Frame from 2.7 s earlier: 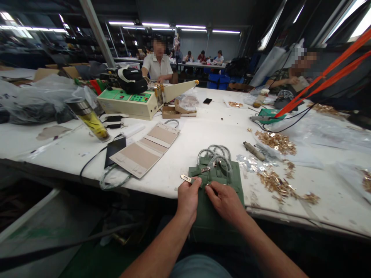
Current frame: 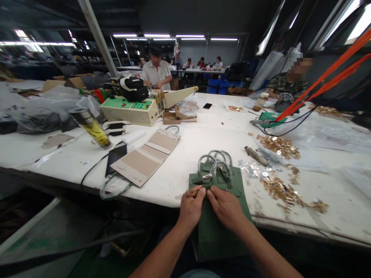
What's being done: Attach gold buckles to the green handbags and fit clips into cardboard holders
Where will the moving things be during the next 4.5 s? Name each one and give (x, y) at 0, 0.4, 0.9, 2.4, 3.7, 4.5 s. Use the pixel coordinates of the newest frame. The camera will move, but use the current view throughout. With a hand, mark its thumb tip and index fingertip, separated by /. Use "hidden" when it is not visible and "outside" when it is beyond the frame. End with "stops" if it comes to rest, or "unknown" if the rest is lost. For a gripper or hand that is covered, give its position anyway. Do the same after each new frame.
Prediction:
green handbag panel with beige lining: (217, 215) (218, 212) (218, 212) (221, 215) (228, 210) (228, 209)
small gold buckle clip: (207, 189) (205, 187) (210, 184) hidden (213, 185) (216, 178)
left hand: (205, 188)/(208, 190) (205, 184)/(204, 184) (208, 181)/(204, 179) (234, 183)/(235, 176) (214, 178)/(212, 182) (225, 182)/(224, 178)
right hand: (209, 192)/(212, 200) (212, 189)/(213, 198) (213, 189)/(216, 195) (217, 196)/(213, 192) (233, 181)/(230, 183) (235, 179)/(234, 184)

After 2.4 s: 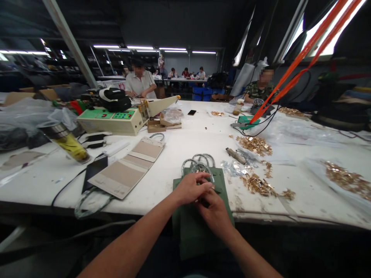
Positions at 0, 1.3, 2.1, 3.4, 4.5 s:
green handbag panel with beige lining: (202, 216) (208, 210) (208, 210) (209, 208) (203, 205)
small gold buckle clip: hidden (194, 188) (196, 181) (197, 186) (198, 195)
small gold buckle clip: hidden (211, 184) (214, 184) (211, 184) (212, 193)
left hand: (212, 184)/(214, 177) (194, 182)/(194, 185) (204, 183)/(205, 180) (199, 182)/(206, 185) (196, 187)/(202, 191)
right hand: (198, 199)/(194, 195) (212, 182)/(211, 184) (214, 180)/(215, 185) (216, 188)/(211, 187) (212, 195)/(210, 198)

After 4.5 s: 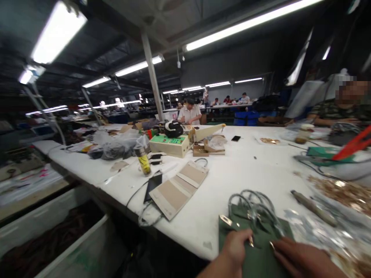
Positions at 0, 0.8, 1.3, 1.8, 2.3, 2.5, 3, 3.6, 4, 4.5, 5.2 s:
green handbag panel with beige lining: (260, 259) (273, 276) (250, 258) (251, 259) (253, 261) (252, 263) (253, 261) (252, 263) (253, 264) (252, 263) (244, 250)
small gold buckle clip: (251, 241) (250, 232) (229, 214) hidden hidden hidden hidden hidden hidden hidden hidden
small gold buckle clip: (272, 246) (268, 237) hidden hidden hidden hidden hidden hidden hidden hidden hidden
small gold buckle clip: hidden hidden hidden hidden (310, 231) (265, 243) (265, 217) (268, 223) (267, 225) (265, 222) (258, 205)
left hand: (248, 228)/(256, 238) (251, 224)/(258, 230) (233, 213)/(238, 217) (229, 211)/(224, 197) (254, 222)/(253, 220) (265, 223)/(265, 220) (255, 217)/(256, 214) (257, 222)/(255, 211) (256, 219)/(258, 215) (256, 218)/(256, 217) (220, 255)/(222, 237)
right hand: (274, 249)/(270, 253) (276, 242)/(274, 245) (297, 243)/(291, 237) (324, 236)/(326, 241) (305, 228)/(311, 235) (269, 240)/(269, 240) (267, 222)/(264, 217) (273, 229)/(269, 226) (271, 230)/(267, 230) (269, 225)/(275, 207) (260, 202)/(265, 194)

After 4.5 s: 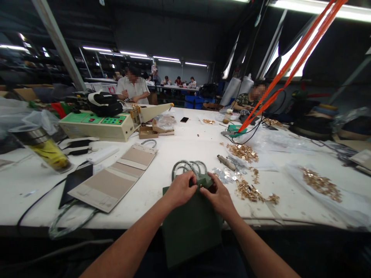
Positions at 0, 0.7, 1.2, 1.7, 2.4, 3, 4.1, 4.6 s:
green handbag panel with beige lining: (191, 220) (187, 213) (173, 192) (159, 171) (117, 167) stops
green handbag panel with beige lining: hidden hidden (172, 196) (172, 196) (191, 217) (195, 213) (192, 215) (193, 215)
small gold buckle clip: (201, 187) (195, 175) hidden hidden hidden hidden hidden hidden
small gold buckle clip: hidden hidden hidden hidden hidden (214, 173) (177, 192) (181, 197)
left hand: (195, 186)/(194, 185) (162, 229)/(167, 212) unknown
right hand: (203, 188)/(208, 173) (197, 173)/(202, 166) unknown

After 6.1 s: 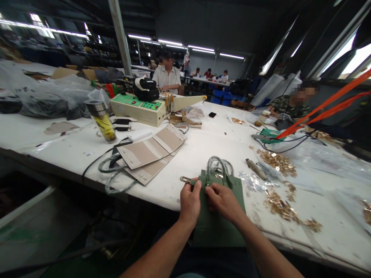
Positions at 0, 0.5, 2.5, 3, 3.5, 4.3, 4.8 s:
green handbag panel with beige lining: (216, 212) (216, 215) hidden hidden (219, 215) (223, 220) (224, 224)

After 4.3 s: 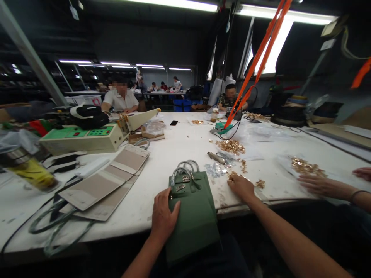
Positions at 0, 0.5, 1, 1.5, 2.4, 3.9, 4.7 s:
green handbag panel with beige lining: (191, 220) (193, 223) (191, 219) (188, 222) (192, 221) (193, 222) (194, 208)
small gold buckle clip: hidden (199, 199) (194, 194) (192, 194) (198, 186) (199, 188) (209, 184)
left hand: (176, 202)/(172, 189) (189, 192)/(194, 180) (195, 184)/(195, 184) (200, 180)/(200, 179) (192, 191)/(188, 185) (195, 189)/(194, 188) (186, 183)/(185, 183)
right hand: (230, 181)/(230, 182) (201, 198)/(198, 197) (194, 197)/(192, 196) (191, 198)/(191, 192) (198, 188)/(198, 189) (204, 188)/(204, 178) (226, 173)/(224, 173)

